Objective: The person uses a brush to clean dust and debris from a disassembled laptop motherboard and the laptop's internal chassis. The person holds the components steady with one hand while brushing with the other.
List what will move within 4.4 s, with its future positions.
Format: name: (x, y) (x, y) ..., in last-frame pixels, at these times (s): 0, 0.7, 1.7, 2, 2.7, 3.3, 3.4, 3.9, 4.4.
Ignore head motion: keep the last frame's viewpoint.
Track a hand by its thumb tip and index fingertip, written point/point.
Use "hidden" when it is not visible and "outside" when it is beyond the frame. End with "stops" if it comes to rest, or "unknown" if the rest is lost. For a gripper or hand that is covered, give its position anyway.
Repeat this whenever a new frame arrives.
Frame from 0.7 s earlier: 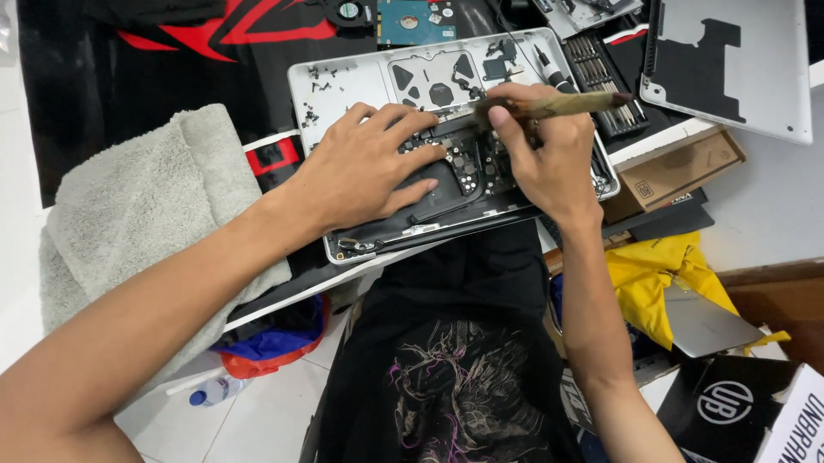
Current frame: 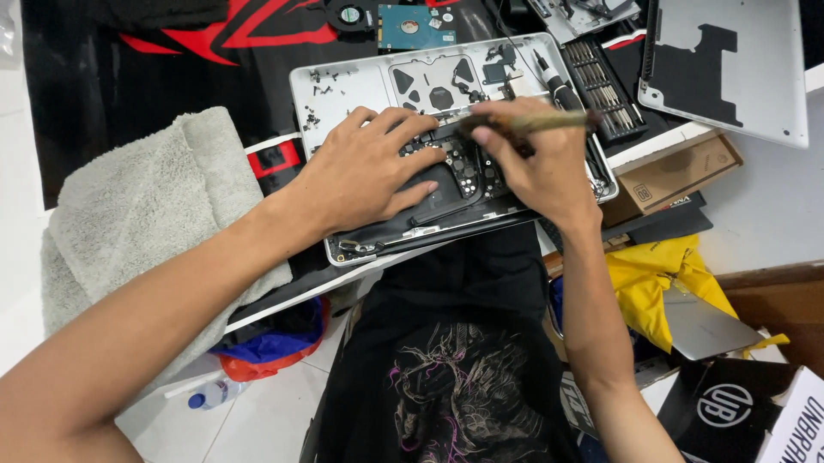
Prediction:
wooden-handled brush: (528, 123) (530, 126) (545, 117) (541, 114) (546, 111) (529, 128) (532, 130) (535, 122) (555, 108)
right hand: (478, 133)/(478, 109) (473, 145)/(470, 126) (487, 121)/(491, 98) (484, 124)/(484, 111) (489, 120)/(490, 109) (474, 152)/(467, 136) (475, 155)/(468, 136) (480, 142)/(472, 134) (498, 118)/(495, 110)

